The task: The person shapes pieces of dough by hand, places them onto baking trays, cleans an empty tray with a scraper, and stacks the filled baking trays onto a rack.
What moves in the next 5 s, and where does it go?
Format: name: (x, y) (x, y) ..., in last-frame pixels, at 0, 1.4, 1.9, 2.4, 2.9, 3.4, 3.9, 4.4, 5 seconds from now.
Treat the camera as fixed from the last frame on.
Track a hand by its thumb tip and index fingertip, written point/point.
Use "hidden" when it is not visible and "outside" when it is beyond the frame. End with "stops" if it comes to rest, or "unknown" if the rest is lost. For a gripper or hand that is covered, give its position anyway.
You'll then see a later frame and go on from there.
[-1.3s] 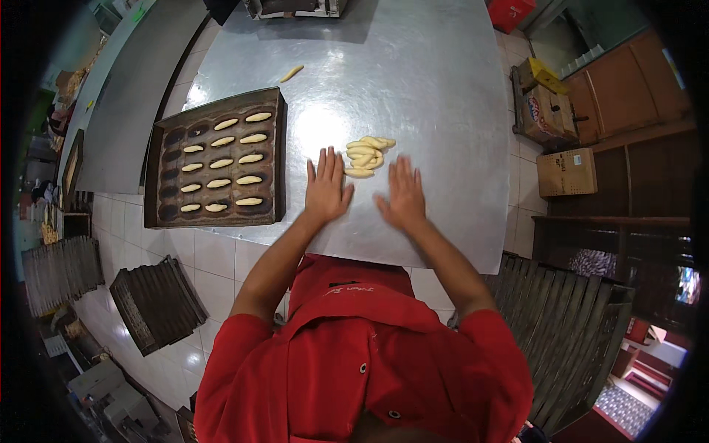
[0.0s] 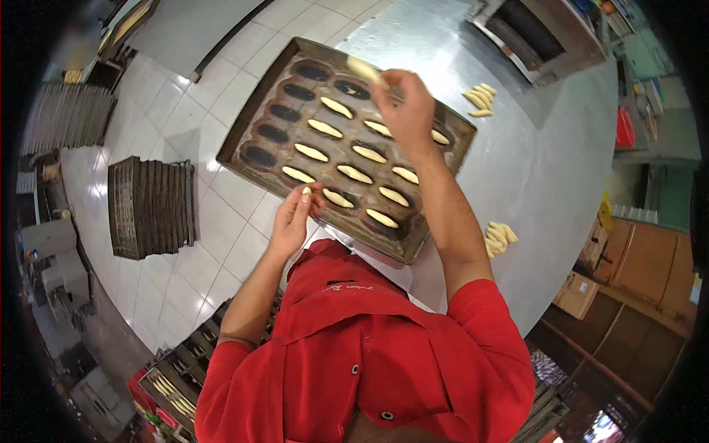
small dough roll: (364, 71) (352, 88) stops
small dough roll: (307, 192) (260, 158) stops
small dough roll: hidden hidden (491, 282) (492, 276) (494, 270) (288, 155) (274, 133) stops
small dough roll: hidden hidden (423, 241) (411, 263) (399, 285) (255, 154) (272, 97) (285, 110) (285, 110)
left hand: (310, 194)/(321, 187) (468, 245)/(473, 228) (436, 250)/(442, 242) (427, 269)/(443, 248) (403, 291)/(418, 280) (258, 153)/(268, 145) (253, 89)/(259, 55) (351, 197)/(355, 191) (494, 221)/(497, 212)
right hand: (377, 92)/(385, 85) (496, 232)/(498, 227) (499, 292)/(504, 286) (446, 287)/(474, 268) (498, 273)/(503, 269) (304, 170)/(307, 157) (268, 111)/(272, 96) (438, 211)/(442, 208) (521, 230)/(520, 226)

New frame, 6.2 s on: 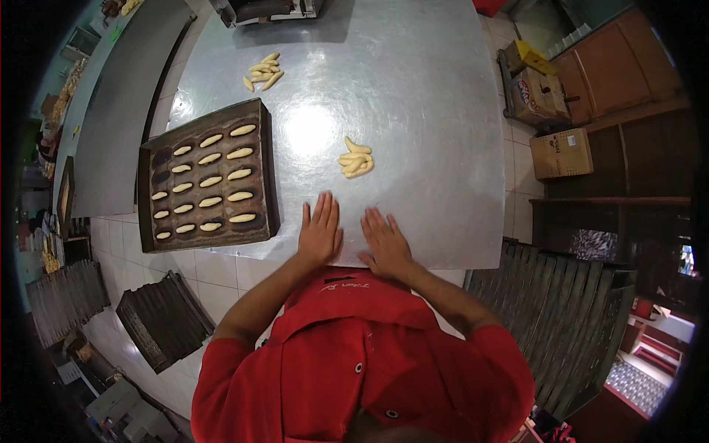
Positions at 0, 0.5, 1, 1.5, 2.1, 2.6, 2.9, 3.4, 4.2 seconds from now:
metal baking tray with dough rolls: (206, 178) (206, 178) (206, 178) (206, 178) (206, 178) (218, 221) (231, 283) (225, 385) outside
small dough roll: (182, 151) (182, 151) (182, 151) (182, 151) (182, 151) (180, 203) (189, 265) (178, 376) outside
small dough roll: (163, 235) (163, 235) (163, 235) (163, 235) (163, 235) (201, 295) (223, 356) (244, 442) outside
small dough roll: (162, 214) (162, 214) (162, 214) (162, 214) (162, 214) (189, 277) (208, 338) (225, 431) outside
small dough roll: (160, 195) (160, 195) (160, 195) (160, 195) (160, 195) (177, 262) (194, 323) (207, 422) outside
small dough roll: hidden (384, 192) (197, 187) (158, 178) (158, 178) (169, 243) (183, 305) (189, 410) outside
small dough roll: hidden (336, 242) (206, 210) (142, 162) (154, 162) (158, 231) (169, 295) (174, 404) outside
left hand: (341, 225)/(333, 195) (330, 245)/(332, 224) (191, 208)/(198, 199) (123, 168)/(128, 153) (180, 241)/(171, 256) (238, 276)/(241, 267) (253, 340)/(250, 329) (269, 433)/(263, 425) outside
right hand: (358, 253)/(364, 215) (392, 193)/(393, 184) (200, 191)/(195, 184) (148, 170)/(144, 162) (213, 159)/(211, 156) (312, 181)/(310, 173) (309, 220)/(302, 222) (250, 320)/(240, 314) (234, 427)/(231, 422)

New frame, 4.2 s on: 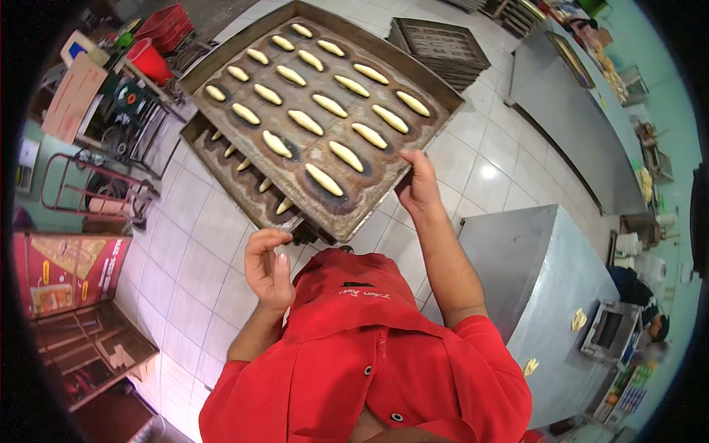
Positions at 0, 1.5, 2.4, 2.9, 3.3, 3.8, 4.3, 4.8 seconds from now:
metal baking tray with dough rolls: (316, 111) hidden hidden hidden hidden hidden (320, 65) (320, 65)
left hand: (281, 254)/(276, 240) (386, 208)/(383, 204) (399, 246)/(396, 243) (410, 302)/(409, 299) (384, 261)/(383, 256) (411, 252)/(408, 248) (404, 228)/(398, 222) (373, 200)/(365, 201)
right hand: (402, 150)/(393, 134) (379, 386)/(377, 383) outside unknown

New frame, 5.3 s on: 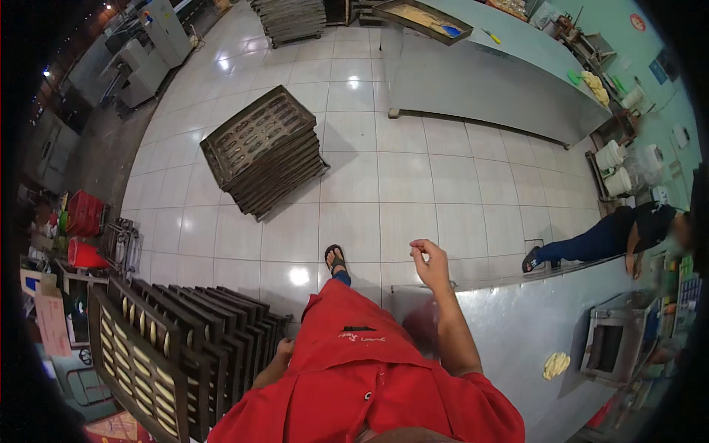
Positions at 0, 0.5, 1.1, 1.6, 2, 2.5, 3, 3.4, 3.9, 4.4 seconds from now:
empty metal baking tray with oval marks: (257, 135) (257, 135) (257, 135) (257, 135) (257, 135) (261, 147) (266, 149) (264, 147) (262, 144) (264, 132)
blue plastic scraper: (452, 31) (452, 31) (452, 31) (456, 52) (451, 36) (429, 56) (391, 103) (361, 92) (355, 87) (364, 95)
left hand: (296, 340)/(292, 341) (281, 212)/(282, 215) (294, 243)/(294, 249) (306, 207)/(307, 213) (292, 216)/(291, 221) (227, 200)/(224, 205) (236, 201)/(234, 201) (235, 189)/(229, 194) (230, 187)/(225, 195) (227, 176)/(232, 180)
right hand: (416, 250)/(415, 246) (405, 188)/(405, 189) (442, 52)/(444, 53) (459, 62)/(472, 53) (455, 35)/(459, 36) (437, 58)/(443, 63) (403, 107)/(407, 112) (375, 97)/(379, 101) (368, 91)/(371, 96) (378, 100)/(380, 104)

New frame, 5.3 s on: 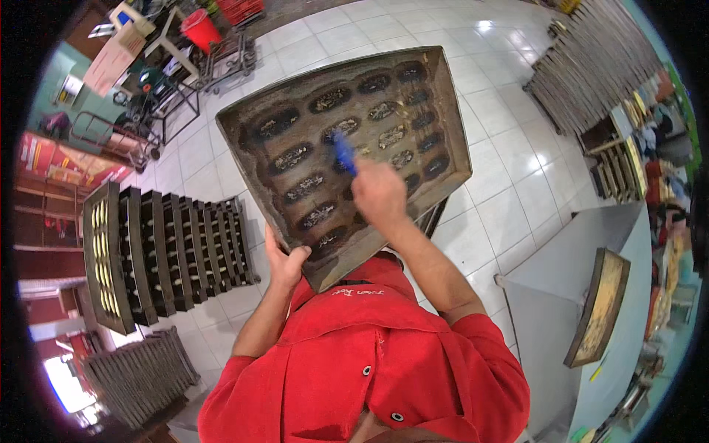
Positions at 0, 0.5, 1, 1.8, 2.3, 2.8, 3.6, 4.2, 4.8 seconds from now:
empty metal baking tray with oval marks: (346, 155) (305, 167) (309, 156) (287, 165) (267, 168) (271, 173) (340, 157) (324, 149) (326, 183)
blue plastic scraper: (345, 153) (322, 106) (233, 161) (357, 125) (349, 157) (349, 159) (437, 309) (147, 14) (147, 14)
left hand: (305, 248)/(283, 210) (283, 264)/(257, 226) (281, 256)/(253, 222) (257, 263)/(240, 225) (244, 266)/(228, 231) (243, 255)/(222, 227) (257, 187)/(263, 161) (235, 156)/(250, 123) (257, 91)/(285, 86)
right hand: (360, 178)/(361, 162) (334, 128)/(338, 126) (258, 179)/(256, 165) (359, 148)/(363, 151) (358, 175)/(361, 177) (359, 163)/(367, 138) (442, 312)/(442, 310) (438, 304)/(429, 296) (242, 286)/(242, 286)

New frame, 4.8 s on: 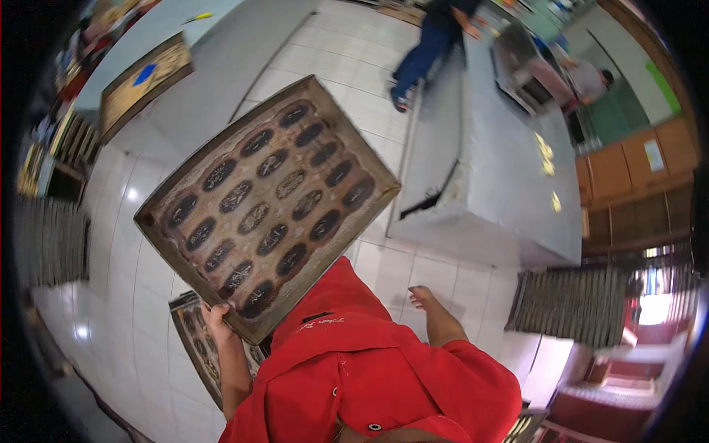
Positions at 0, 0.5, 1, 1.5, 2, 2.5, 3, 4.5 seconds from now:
empty metal baking tray with oval marks: (269, 208) (261, 189) (243, 176) (238, 175) (253, 176) stops
small dough roll: hidden hidden hidden hidden (363, 74) (349, 82) (397, 83) (408, 84)
small bunch of dough pieces: (555, 202) (555, 202) (555, 202) (555, 202) (555, 202) (555, 202) (398, 64) (415, 112)
left hand: (215, 308)/(204, 288) (216, 296)/(212, 275) (203, 274)/(203, 256) (188, 268)/(184, 259) (207, 218)/(198, 213) (391, 128)/(388, 124) (370, 88)/(364, 81) (385, 103)/(377, 89)
right hand: (401, 290)/(403, 295) (357, 247)/(360, 249) (347, 262)/(347, 260) (402, 207)/(399, 217) (391, 104)/(392, 95) (349, 85)/(348, 78) (398, 87)/(396, 86) (418, 111)/(412, 105)

